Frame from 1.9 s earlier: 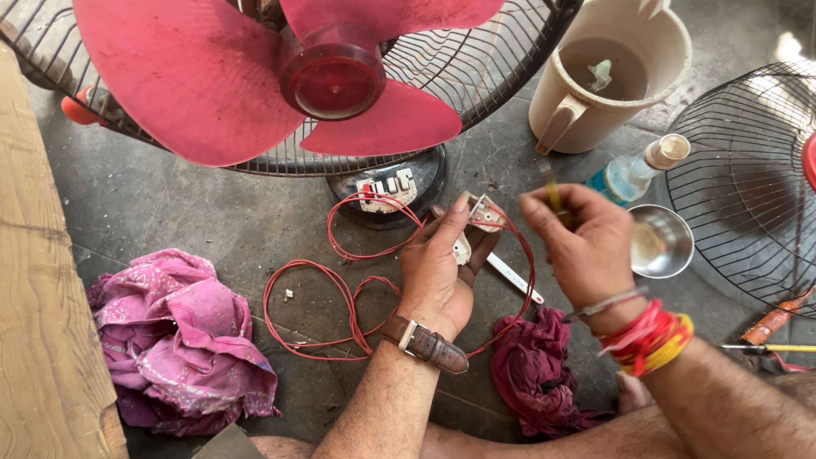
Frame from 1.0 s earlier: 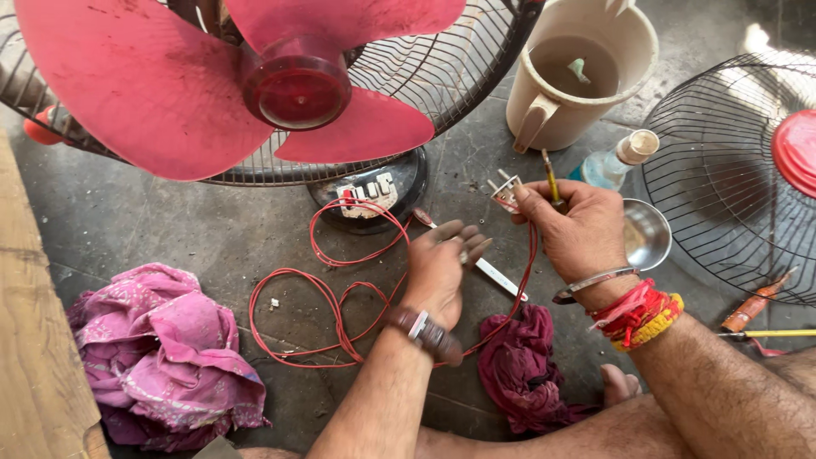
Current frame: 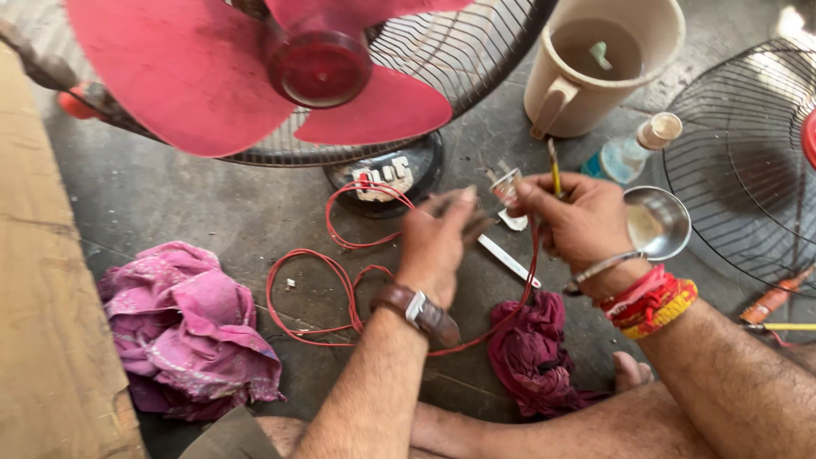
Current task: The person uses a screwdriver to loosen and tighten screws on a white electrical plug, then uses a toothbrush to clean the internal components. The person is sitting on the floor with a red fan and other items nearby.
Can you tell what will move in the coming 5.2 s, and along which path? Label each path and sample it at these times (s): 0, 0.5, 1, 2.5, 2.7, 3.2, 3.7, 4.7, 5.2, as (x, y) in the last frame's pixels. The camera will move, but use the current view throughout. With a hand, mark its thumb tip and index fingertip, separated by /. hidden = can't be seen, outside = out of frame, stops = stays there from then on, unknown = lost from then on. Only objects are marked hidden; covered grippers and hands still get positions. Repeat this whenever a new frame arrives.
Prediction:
white two-pin plug body: (506, 187) (423, 213) (414, 185) (431, 192) (467, 198) (470, 178) (442, 140) (462, 203) (440, 219)
yellow-handled screwdriver: (555, 170) (529, 182) hidden (432, 318) stops
red and white toothbrush: (490, 245) (490, 245) (490, 245) (490, 245) (502, 249) (522, 243) (551, 296) (539, 197) hidden
red power cord: (352, 293) (337, 299) (332, 294) (360, 272) (363, 268) (356, 275) (353, 258) (327, 272) (316, 286)
left hand: (467, 196)/(473, 197) (397, 199)/(435, 198) (401, 172)/(422, 172) (456, 192)/(454, 189) (488, 201)/(490, 197) (488, 184)/(475, 158) (462, 141)/(450, 120) (480, 206)/(476, 193) (458, 216)/(467, 207)
right hand: (522, 183)/(516, 189) (511, 192)/(496, 193) (486, 252)/(476, 224) (512, 257)/(528, 245) (508, 251)/(508, 232) (530, 265)/(542, 235) (576, 290)/(574, 287) (551, 225)/(549, 195) (529, 234)/(500, 198)

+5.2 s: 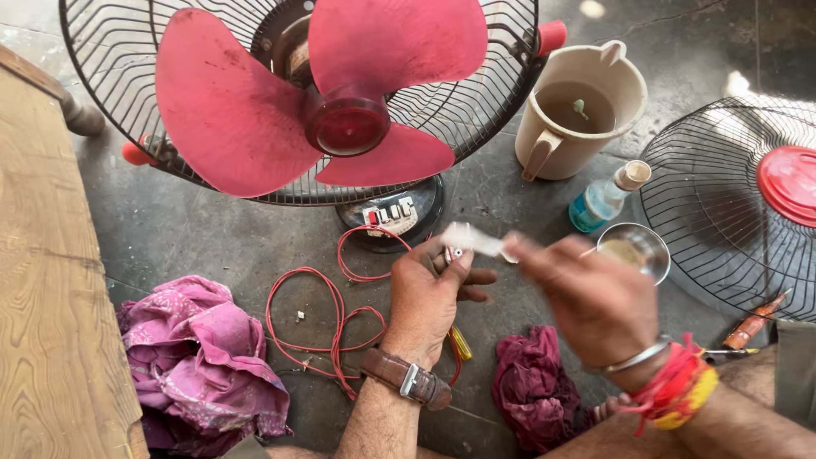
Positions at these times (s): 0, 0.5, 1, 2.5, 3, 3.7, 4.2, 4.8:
white two-pin plug body: (453, 251) (458, 243) (463, 244) (446, 240) (435, 231) (423, 236) (421, 243) (438, 249)
red and white toothbrush: (505, 249) (530, 214) (526, 230) (499, 238) (499, 247) (504, 256) (474, 276) (485, 256)
red power cord: (340, 312) (337, 309) (339, 308) (337, 310) (342, 314) (357, 315) (358, 315) (369, 315)
left hand: (469, 249)/(476, 241) (464, 248)/(464, 227) (468, 248)/(465, 225) (464, 255)/(451, 216) (438, 238)/(443, 211) (408, 221)/(441, 222) (378, 217)/(442, 211) (411, 217)/(462, 208)
right hand: (534, 267)/(509, 235) (533, 244)/(522, 215) (544, 245)/(522, 216) (519, 260)/(500, 235) (518, 269)/(503, 244) (520, 278)/(504, 248) (501, 302)/(480, 272) (506, 290)/(490, 253)

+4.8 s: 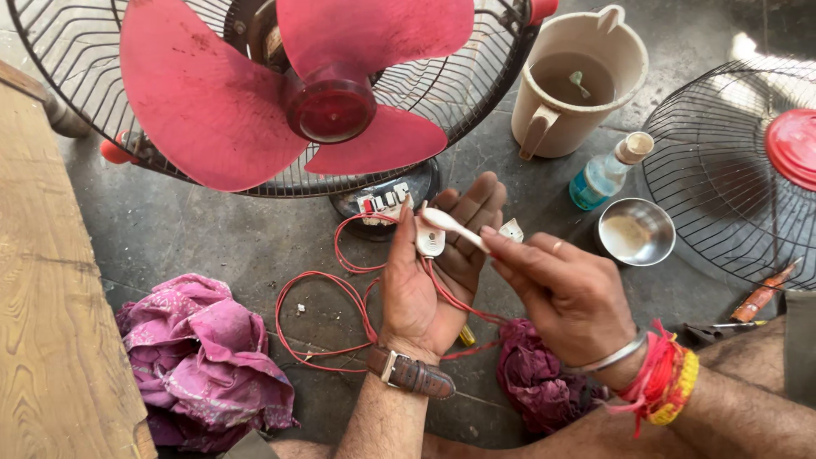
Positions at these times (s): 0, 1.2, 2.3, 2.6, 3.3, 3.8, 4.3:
white two-pin plug body: (430, 237) (452, 235) (448, 222) (459, 228) (447, 225) (441, 216) (474, 222)
yellow-handled screwdriver: (467, 335) (467, 335) (467, 335) (477, 314) (502, 265) (574, 131) (564, 136)
red and white toothbrush: (479, 242) (510, 208) (550, 278) stops
red power cord: (361, 309) (365, 303) (347, 313) (328, 314) (332, 314) (344, 303) (354, 287)
left hand: (401, 205)/(452, 193) (424, 211)/(470, 179) (464, 224)/(449, 183) (478, 224)/(465, 195) (459, 226)/(452, 206) (450, 212)/(454, 205) (490, 226)/(485, 203)
right hand: (503, 277)/(484, 239) (525, 246)/(513, 206) (469, 301)/(473, 288) (454, 328)/(469, 314) (522, 280)/(527, 259) (592, 163)/(587, 146) (551, 193)/(544, 188)

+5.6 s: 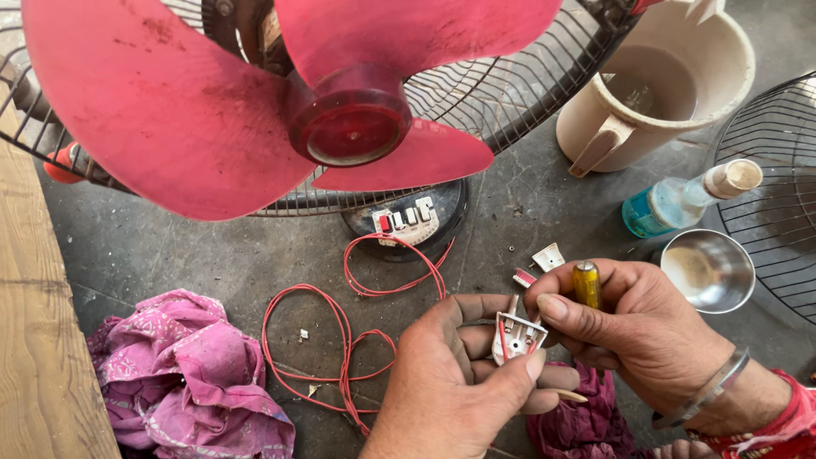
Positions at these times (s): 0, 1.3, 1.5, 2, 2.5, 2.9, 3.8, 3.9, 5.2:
white two-pin plug body: (518, 337) (525, 331) (521, 331) (506, 304) (507, 304) (504, 311) stops
yellow-handled screwdriver: (587, 288) (577, 279) (573, 277) (579, 340) (591, 331) (584, 341) (576, 320) (576, 316) (567, 310)
red power cord: (347, 338) (349, 339) (350, 338) (365, 337) (362, 335) (355, 341) (351, 343) stops
left hand: (531, 347)/(518, 309) (526, 333)/(531, 301) (513, 310)/(515, 299) (492, 301)/(485, 298) (494, 297)/(488, 292) (485, 281)/(497, 283) (484, 285)/(500, 292) (480, 282)/(500, 286) (474, 288)/(491, 289)
right hand: (554, 302)/(537, 302) (548, 291)/(537, 297) (543, 287)/(531, 288) (526, 337)/(524, 328) (535, 321)/(538, 308) (532, 330)/(536, 321) (528, 318)/(524, 299) (532, 315)/(525, 300) (524, 327)/(531, 291)

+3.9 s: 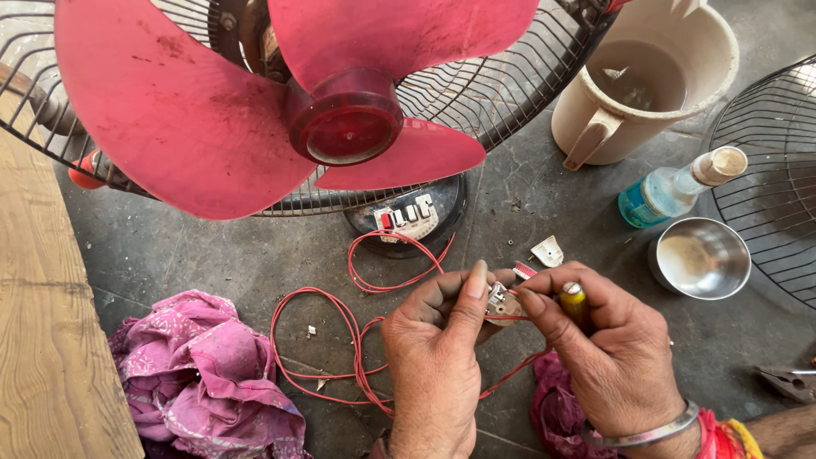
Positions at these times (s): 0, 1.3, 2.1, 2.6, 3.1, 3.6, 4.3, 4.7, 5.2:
white two-pin plug body: (501, 302) (501, 303) (507, 300) (523, 292) (514, 280) (507, 278) (516, 276) (518, 268) (496, 278)
yellow-handled screwdriver: (574, 302) (564, 297) (554, 289) (561, 275) (572, 275) (611, 286) (673, 227) (615, 270) (606, 272)
red power cord: (354, 334) (353, 336) (346, 352) (348, 349) (352, 344) (346, 349) stops
left hand: (479, 272)/(499, 275) (474, 278)/(491, 279) (484, 275)/(499, 274) (517, 282)/(521, 263) (503, 267)/(501, 245) (491, 263)/(488, 240) (503, 262)/(497, 236) (506, 261)/(498, 233) (484, 257)/(474, 239)
right hand: (532, 303)/(525, 289) (525, 315)/(530, 280) (522, 301)/(528, 278) (531, 286)/(535, 274) (527, 286)/(529, 267) (562, 295)/(565, 247) (650, 221)/(630, 201) (573, 275)/(561, 258) (547, 273)/(546, 255)

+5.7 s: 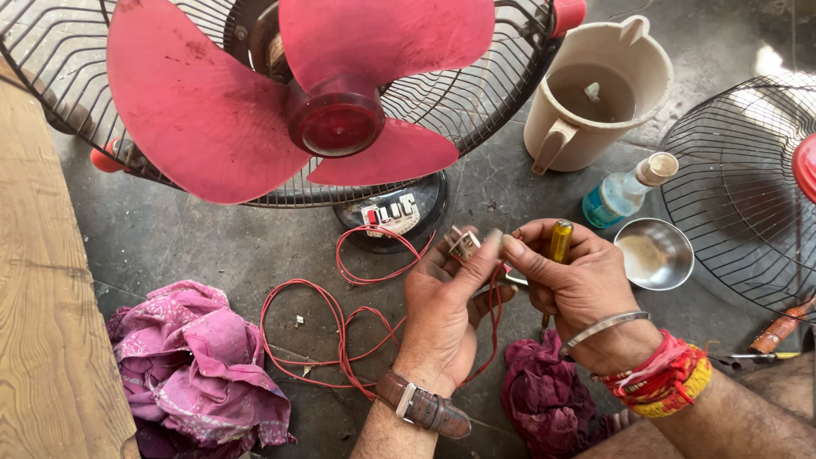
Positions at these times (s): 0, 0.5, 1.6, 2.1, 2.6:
yellow-handled screwdriver: (557, 255) (557, 242) (567, 247) (548, 245) (609, 208)
left hand: (489, 242)/(479, 238) (505, 250)/(476, 247) (502, 254)/(476, 251) (499, 250)/(471, 248) (495, 250)/(472, 249)
right hand: (517, 243)/(519, 240) (523, 238)/(519, 240) (529, 236)/(525, 241) (518, 232)/(510, 237) (565, 200)/(562, 217)

